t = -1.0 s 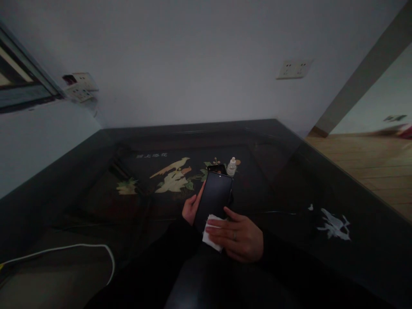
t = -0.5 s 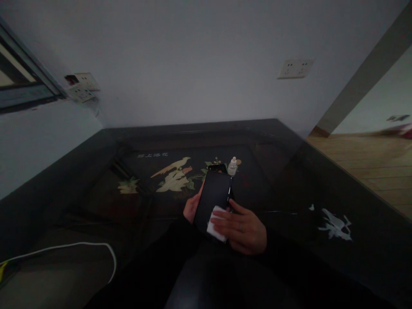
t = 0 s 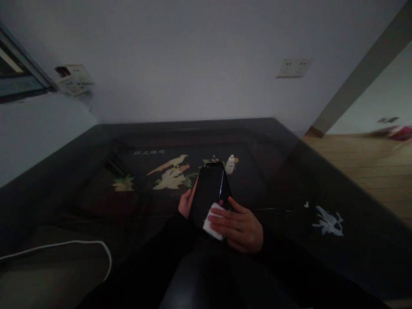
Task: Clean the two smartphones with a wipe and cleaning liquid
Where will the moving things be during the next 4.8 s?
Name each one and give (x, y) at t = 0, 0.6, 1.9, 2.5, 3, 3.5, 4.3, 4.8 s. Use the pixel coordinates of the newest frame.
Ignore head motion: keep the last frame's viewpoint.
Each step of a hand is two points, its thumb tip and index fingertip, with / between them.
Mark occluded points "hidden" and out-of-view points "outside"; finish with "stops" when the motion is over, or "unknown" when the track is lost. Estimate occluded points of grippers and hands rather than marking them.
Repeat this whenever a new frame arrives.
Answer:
blue smartphone with round camera: (206, 198) (212, 204) (215, 208) (213, 211) (211, 211) (207, 209) (204, 202) (203, 198)
white wipe: (215, 221) (253, 177) (228, 180) (220, 181) (215, 183) (205, 201) (206, 222) (204, 222)
left hand: (193, 190)/(206, 183) (199, 195)/(204, 180) (203, 201)/(208, 182) (204, 201)/(210, 183) (195, 193)/(210, 186) (195, 191)/(209, 184) unknown
right hand: (226, 234)/(211, 225) (259, 176)/(255, 173) (238, 185)/(227, 178) (230, 190)/(214, 183) (222, 194)/(208, 190) (213, 210)/(200, 205) (215, 234)/(202, 229) (211, 235)/(198, 231)

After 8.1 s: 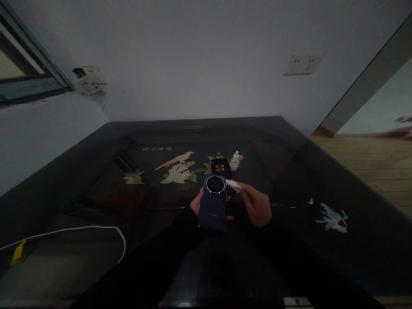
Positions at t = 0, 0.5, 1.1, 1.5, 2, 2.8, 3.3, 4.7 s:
white wipe: (233, 185) (211, 207) (217, 198) (212, 202) (209, 226) (221, 227) (225, 210) (232, 183)
left hand: (205, 188)/(222, 187) (193, 184)/(215, 182) (193, 183)/(214, 179) (194, 184)/(219, 186) (194, 182)/(218, 181) (196, 185)/(218, 181) (199, 188)/(226, 191) (201, 192)/(222, 188)
right hand: (242, 189)/(233, 181) (215, 220)/(204, 208) (217, 223)/(211, 198) (211, 237)/(206, 201) (219, 271)/(204, 232) (230, 264)/(216, 232) (228, 237)/(219, 211) (229, 206)/(225, 181)

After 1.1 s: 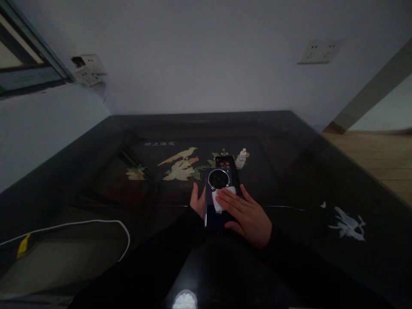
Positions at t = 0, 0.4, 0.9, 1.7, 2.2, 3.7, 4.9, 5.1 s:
blue smartphone with round camera: (219, 197) (221, 200) (221, 199) (222, 199) (221, 202) (221, 207) stops
white wipe: (223, 199) (217, 204) (213, 229) (226, 231) (231, 213) (240, 184) (225, 182) (219, 195)
left hand: (196, 182)/(219, 178) (198, 183)/(224, 186) (198, 182)/(223, 180) (200, 184)/(223, 180) (203, 188)/(232, 192) (206, 192)/(228, 188) unknown
right hand: (222, 227)/(216, 199) (215, 242)/(210, 202) (224, 279)/(208, 236) (235, 271)/(221, 236) (234, 242)/(225, 214) (236, 210)/(232, 182) (217, 209)/(217, 181) (215, 224)/(211, 196)

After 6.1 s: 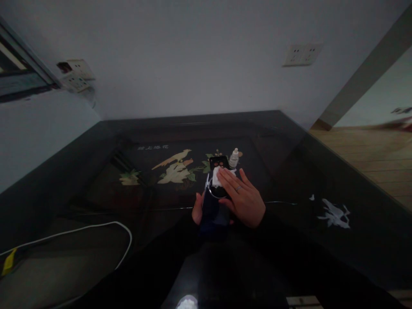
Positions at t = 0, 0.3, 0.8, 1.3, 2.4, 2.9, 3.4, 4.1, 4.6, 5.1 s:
white wipe: (222, 177) (225, 194) (223, 182) (222, 187) (237, 173) (225, 182) (224, 184) (224, 181) (229, 194) (229, 181)
left hand: (199, 190)/(219, 183) (195, 187)/(220, 186) (197, 188)/(216, 181) (198, 191)/(216, 183) (205, 199)/(219, 188) unknown
right hand: (217, 203)/(216, 178) (222, 228)/(219, 198) (217, 210)/(216, 183) (216, 213)/(214, 186) (243, 182)/(234, 174) (231, 186)/(221, 181) (230, 186)/(221, 185) (227, 191)/(220, 189) (234, 199)/(223, 197) (233, 182)/(226, 182)

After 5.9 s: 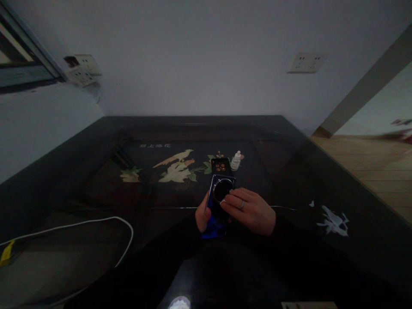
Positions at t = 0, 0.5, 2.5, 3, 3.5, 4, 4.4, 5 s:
white wipe: (227, 197) (236, 179) (227, 194) (250, 182) (213, 200) (238, 188) (227, 180) (261, 182)
left hand: (208, 207)/(221, 189) (202, 201)/(222, 188) (199, 189)/(223, 188) (201, 193)/(224, 189) (201, 191)/(218, 189) (200, 192)/(223, 189) (200, 192)/(223, 190) (198, 189)/(222, 186)
right hand: (227, 208)/(223, 205) (238, 179)/(232, 180) (232, 195)/(223, 194) (247, 181)/(244, 181) (216, 202)/(208, 200) (242, 190)/(235, 190) (234, 181)/(225, 180) (267, 175)/(261, 174)

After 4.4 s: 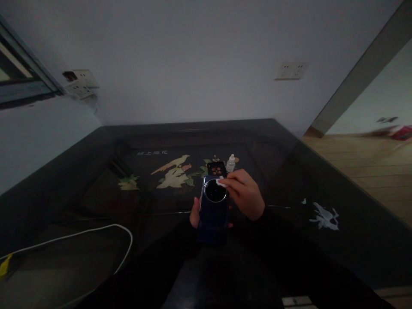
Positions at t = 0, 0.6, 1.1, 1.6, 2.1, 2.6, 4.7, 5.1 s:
blue smartphone with round camera: (214, 209) (211, 207) (211, 207) (210, 205) (210, 205) (210, 205) (237, 187) (231, 190)
white wipe: (221, 182) (254, 182) (246, 186) (239, 184) (240, 188) (240, 176) hidden (242, 177)
black phone case: (217, 171) (217, 171) (217, 171) (217, 171) (217, 171) (217, 171) (213, 180) (205, 181)
left hand: (197, 195)/(219, 191) (195, 192)/(218, 188) (195, 194)/(217, 190) (192, 191)/(216, 188) (193, 190)/(217, 189) (195, 190)/(217, 189) (211, 178)/(207, 165) (202, 175)/(201, 167)
right hand: (227, 183)/(219, 182) (259, 175)/(254, 175) (244, 187)/(244, 180) (244, 184)/(235, 184) (246, 191)/(236, 186) (242, 174)/(239, 170) (249, 177)/(237, 169) (238, 183)/(240, 167)

